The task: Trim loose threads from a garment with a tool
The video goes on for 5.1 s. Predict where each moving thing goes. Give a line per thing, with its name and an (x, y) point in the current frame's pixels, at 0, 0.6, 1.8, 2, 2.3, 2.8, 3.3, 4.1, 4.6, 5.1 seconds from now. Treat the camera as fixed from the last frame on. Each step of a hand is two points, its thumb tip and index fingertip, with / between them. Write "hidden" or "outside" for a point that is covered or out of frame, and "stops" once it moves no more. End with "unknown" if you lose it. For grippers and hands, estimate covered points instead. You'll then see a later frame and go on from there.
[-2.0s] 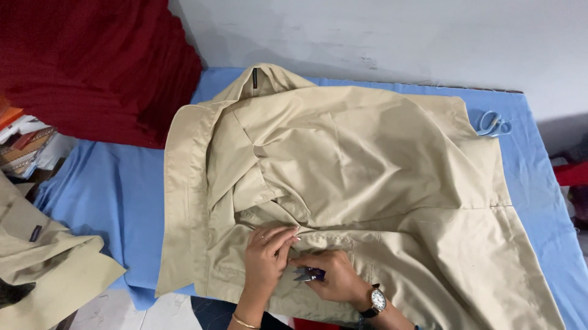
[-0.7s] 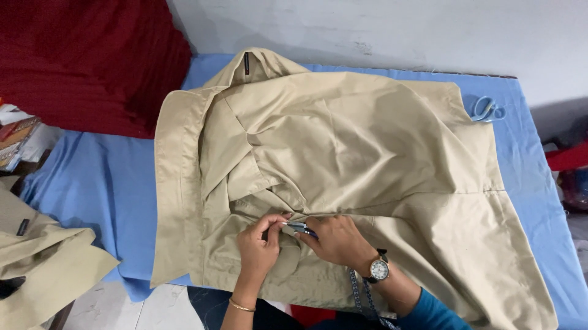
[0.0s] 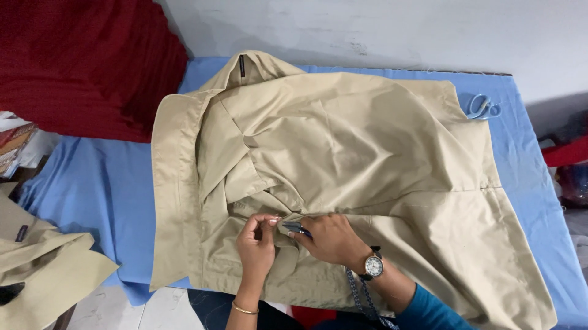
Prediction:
dark blue thread snips: (299, 229) (299, 230) (284, 233) (285, 233) (288, 236) (296, 238) (295, 240) (285, 237) stops
left hand: (269, 218)/(276, 221) (268, 220)/(270, 221) (262, 222)/(268, 223) (260, 222)/(265, 223) (257, 225)/(259, 222) (242, 313)/(231, 316) (273, 237)/(269, 231) (268, 236)/(270, 231) stops
right hand: (293, 235)/(313, 234) (293, 236)/(310, 232) (279, 237)/(297, 239) (279, 237)/(298, 240) (281, 243)/(297, 234) (280, 247)/(292, 235) (282, 250)/(293, 238) (285, 244)/(298, 241) (285, 245)/(297, 237) (283, 240)/(296, 241)

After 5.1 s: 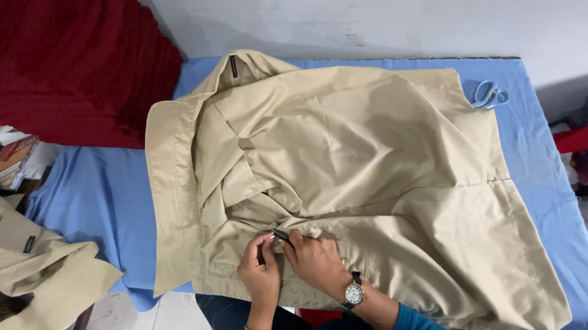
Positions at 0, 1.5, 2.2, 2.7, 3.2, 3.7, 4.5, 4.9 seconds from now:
dark blue thread snips: (283, 237) (283, 233) (290, 232) (296, 230) (310, 224) stops
left hand: (266, 239)/(270, 237) (268, 232)/(270, 229) (266, 234)/(267, 231) (266, 235)/(267, 232) (243, 249)/(250, 248) outside (290, 265)/(270, 244) (264, 251)/(267, 256)
right hand: (283, 244)/(297, 243) (282, 240)/(296, 242) (290, 240)/(305, 239) (295, 238)/(311, 241) (296, 235)/(294, 233) (291, 234)/(303, 243) (296, 233)/(314, 241) (297, 233)/(317, 241)

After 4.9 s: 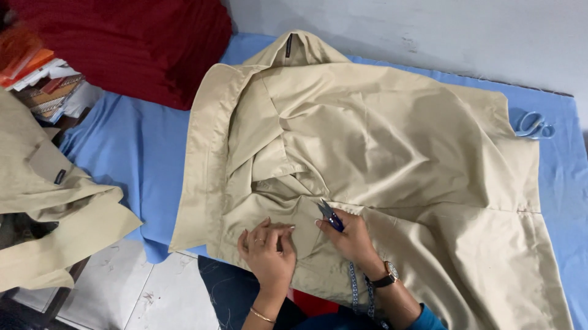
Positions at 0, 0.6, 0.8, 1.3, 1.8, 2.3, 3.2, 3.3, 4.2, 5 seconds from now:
dark blue thread snips: (330, 216) (331, 217) (334, 214) (335, 277) outside (348, 276) (327, 278) (327, 277) (324, 276) (372, 254)
left hand: (284, 231)/(286, 236) (319, 278)/(315, 259) (309, 286)/(294, 307) (295, 281)/(287, 303) (290, 264)/(285, 240) (314, 277)/(314, 275) (307, 279)/(309, 281) (307, 279)/(308, 281) (307, 281)/(308, 282) (314, 317)/(296, 329)
right hand: (319, 220)/(338, 231) (319, 219)/(337, 233) (322, 217)/(324, 229) (354, 278)/(314, 255) outside/(308, 327) (342, 283)/(346, 274) (325, 283)/(339, 283) (326, 283)/(340, 284) (325, 281)/(339, 282) (370, 261)/(376, 273)

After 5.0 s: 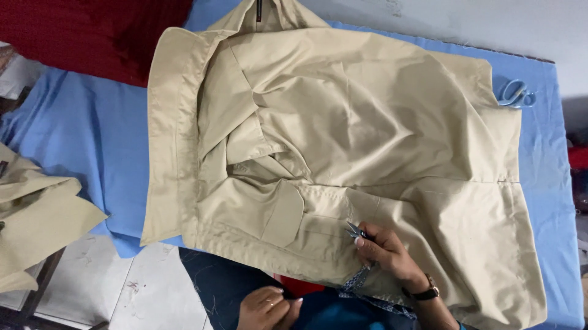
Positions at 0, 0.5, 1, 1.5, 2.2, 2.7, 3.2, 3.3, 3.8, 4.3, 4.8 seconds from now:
dark blue thread snips: (358, 234) (357, 231) (357, 228) (357, 227) (358, 227) (351, 234) (284, 250) (293, 248) (283, 254) stops
left hand: (302, 300)/(283, 314) (314, 295)/(309, 262) (320, 303)/(325, 276) (199, 268)/(167, 260) (268, 260)/(270, 256) (267, 262)/(271, 263) (251, 257)/(251, 265) (249, 261)/(250, 250) (256, 254)/(247, 237) stops
right hand: (357, 240)/(363, 252) (355, 238)/(361, 245) (355, 236)/(360, 243) (356, 234)/(362, 241) (356, 235)/(361, 242) (343, 239)/(354, 248) (278, 255)/(288, 247) (287, 254)/(296, 247) (280, 258)/(293, 255) stops

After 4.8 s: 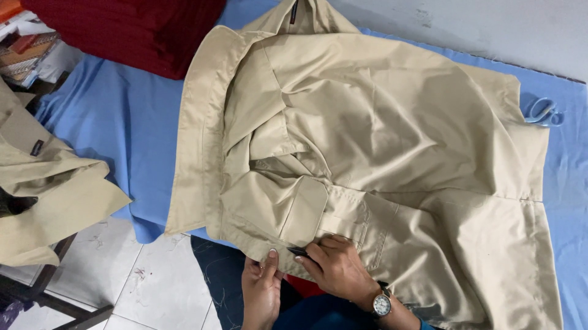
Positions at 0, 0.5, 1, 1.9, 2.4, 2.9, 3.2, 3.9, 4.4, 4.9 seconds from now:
dark blue thread snips: (301, 253) (306, 255) (310, 252) (312, 247) (314, 248) (313, 248) (313, 248) (313, 248) (300, 242) (296, 247)
left hand: (273, 251)/(264, 235) (279, 247)/(268, 231) (280, 246)/(268, 231) (284, 235)/(279, 261) (286, 236)/(267, 269) (285, 236)/(265, 269) (286, 237)/(262, 271) (274, 238)/(274, 222) (273, 228)/(275, 237) (270, 228)/(267, 217)
right hand: (297, 256)/(310, 256) (305, 262)/(316, 259) (305, 256)/(319, 256) (306, 253)/(319, 250) (307, 252)/(321, 253) (306, 251)/(315, 249) (307, 251)/(317, 250) (305, 255)/(314, 253) (295, 248)/(307, 243) (293, 254)/(307, 244)

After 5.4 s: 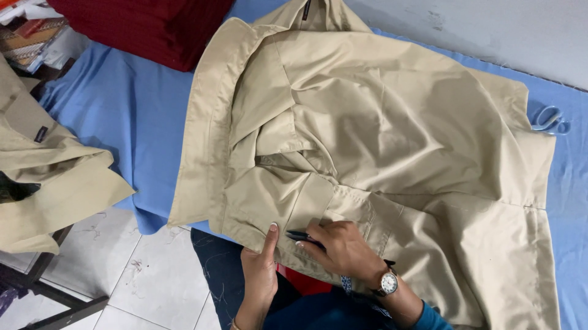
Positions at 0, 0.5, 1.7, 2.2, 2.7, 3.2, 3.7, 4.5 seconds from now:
dark blue thread snips: (302, 237) (302, 237) (321, 227) (270, 269) (293, 252) (313, 237) (299, 241) (297, 247)
left hand: (276, 226)/(272, 215) (275, 226)/(271, 212) (254, 228)/(252, 231) (141, 280)/(120, 280) (179, 249)/(171, 243) (284, 243)/(273, 225) (263, 236)/(267, 225) (263, 237)/(269, 228)
right hand: (300, 243)/(312, 237) (299, 244)/(310, 238) (316, 235)/(321, 239) (267, 272)/(266, 240) (279, 318)/(260, 303) (310, 248)/(312, 232) (296, 248)/(302, 232) (294, 255)/(301, 242)

